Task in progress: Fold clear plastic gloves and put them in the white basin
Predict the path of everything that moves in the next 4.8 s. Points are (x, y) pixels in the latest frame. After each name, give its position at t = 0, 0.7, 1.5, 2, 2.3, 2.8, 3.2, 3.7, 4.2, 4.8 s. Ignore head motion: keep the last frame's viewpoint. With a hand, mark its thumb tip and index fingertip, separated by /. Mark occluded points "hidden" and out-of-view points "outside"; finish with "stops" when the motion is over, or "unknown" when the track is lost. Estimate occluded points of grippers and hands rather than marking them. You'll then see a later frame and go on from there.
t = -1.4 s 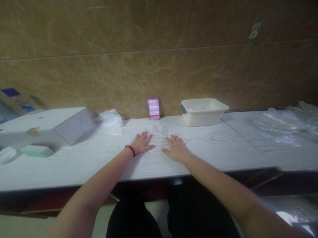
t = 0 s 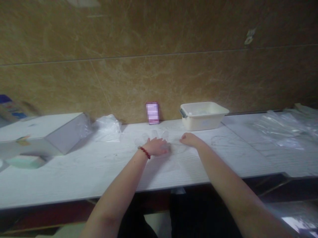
clear plastic glove: (161, 143) (157, 144) (161, 146) (163, 147) (162, 148) (155, 144) (149, 144) (147, 144) (146, 146) (149, 145)
left hand: (169, 152)/(168, 143) (170, 159)/(169, 147) (165, 141)/(167, 140) (160, 144)/(161, 141) (160, 147)/(162, 146) (140, 140)/(138, 136) (138, 139)/(138, 140) (133, 139)/(133, 137) (143, 148)/(135, 141) (143, 148)/(144, 144)
right hand: (180, 141)/(182, 140) (174, 144)/(177, 137) (172, 147)/(170, 142) (174, 146)/(171, 144) (172, 149)/(169, 145) (172, 154)/(168, 144) (152, 137)/(150, 134) (138, 140)/(135, 139) (140, 136)/(138, 137) (150, 137)/(148, 133)

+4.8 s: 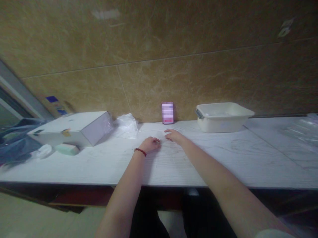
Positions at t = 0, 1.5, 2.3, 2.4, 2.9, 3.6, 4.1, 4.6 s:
clear plastic glove: (164, 144) (166, 146) (168, 148) (168, 148) (173, 153) (174, 154) (172, 148) (171, 148)
left hand: (159, 146)/(159, 142) (159, 145)/(160, 141) (152, 145)/(153, 141) (152, 150)/(154, 146) (163, 167)/(167, 159) (165, 159)/(166, 160) (163, 144)/(162, 145) (162, 144)/(159, 138)
right hand: (165, 137)/(164, 132) (170, 140)/(169, 139) (183, 157)/(179, 155) (185, 165)/(184, 164) (188, 167)/(183, 164) (185, 158)/(181, 159) (181, 144)/(182, 143) (181, 145)/(181, 137)

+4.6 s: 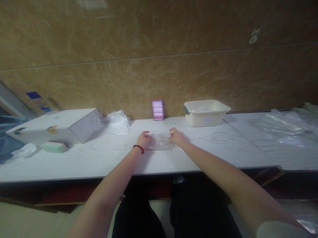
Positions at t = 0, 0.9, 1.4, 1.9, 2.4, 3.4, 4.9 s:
clear plastic glove: (160, 141) (160, 142) (159, 142) (159, 141) (159, 142) (160, 141) (161, 130)
left hand: (152, 138)/(150, 133) (149, 143)/(145, 139) (147, 146)/(145, 142) (148, 139)/(145, 134) (150, 137)/(150, 133) (162, 147)/(160, 138) (154, 124)/(158, 125)
right hand: (170, 138)/(169, 131) (169, 139)/(169, 136) (169, 140)/(168, 136) (168, 141)/(168, 135) (167, 142)/(167, 135) (162, 142)/(164, 134) (172, 121)/(167, 124)

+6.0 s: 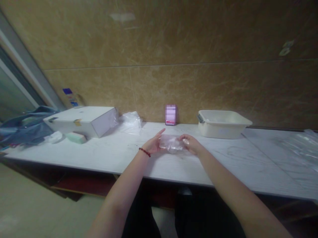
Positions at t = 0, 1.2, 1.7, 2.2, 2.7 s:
clear plastic glove: (172, 144) (173, 144) (173, 146) (176, 154) (170, 155)
left hand: (162, 136)/(165, 130) (163, 146)/(166, 136) (163, 151)/(168, 140) (166, 157)/(171, 148) (167, 159)/(174, 150)
right hand: (180, 141)/(181, 140) (177, 148)/(176, 148) (181, 147)/(181, 147) (188, 145)/(186, 142) (175, 155)/(175, 147)

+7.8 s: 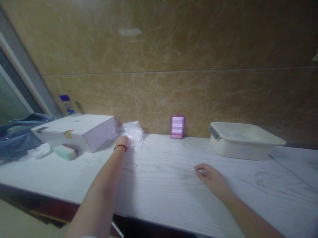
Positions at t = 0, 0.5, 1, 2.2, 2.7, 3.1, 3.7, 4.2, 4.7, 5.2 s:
clear plastic glove: hidden (128, 137) (130, 136) (180, 173) (183, 176) (184, 176) (187, 177) (189, 182) (191, 176) (190, 178)
left hand: (128, 140)/(128, 142) (123, 134)/(122, 136) (130, 130)/(128, 135) (176, 162)/(174, 166) (173, 170)/(171, 157) (168, 172)/(169, 158) (168, 176)/(168, 162) (171, 159)/(167, 158) (163, 164)/(165, 155) (183, 155)/(178, 150)
right hand: (197, 172)/(195, 171) (198, 171)/(196, 171) (195, 167)/(193, 166) (189, 162)/(186, 162) (193, 164)/(189, 160) (191, 160)/(190, 164) (201, 151)/(199, 156) (204, 151)/(202, 156) (208, 147)/(205, 152) (204, 145)/(199, 149)

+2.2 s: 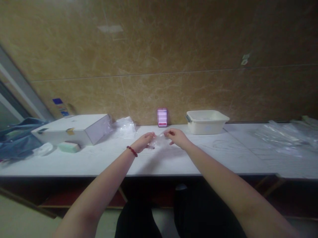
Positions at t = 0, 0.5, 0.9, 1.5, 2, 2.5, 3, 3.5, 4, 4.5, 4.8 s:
clear plastic glove: (160, 141) (163, 144) (163, 144) (165, 144) (166, 146) (167, 143) (165, 142) (158, 140) (157, 139) (169, 140) (168, 129)
left hand: (157, 135)/(157, 139) (156, 141)/(155, 135) (154, 143)/(154, 136) (153, 144)/(154, 138) (155, 135)/(153, 136) (150, 139)/(151, 134) (160, 129)/(158, 128) (157, 115)/(155, 118) (155, 114)/(154, 116) (154, 125)/(153, 126) (155, 117)/(154, 118)
right hand: (164, 134)/(163, 135) (169, 136)/(166, 134) (167, 133)/(167, 137) (173, 127)/(171, 130) (174, 127)/(173, 130) (176, 124)/(175, 127) (173, 122)/(170, 126) (168, 145)/(170, 139) (176, 132)/(176, 126) (168, 120)/(168, 122) (169, 115)/(169, 116)

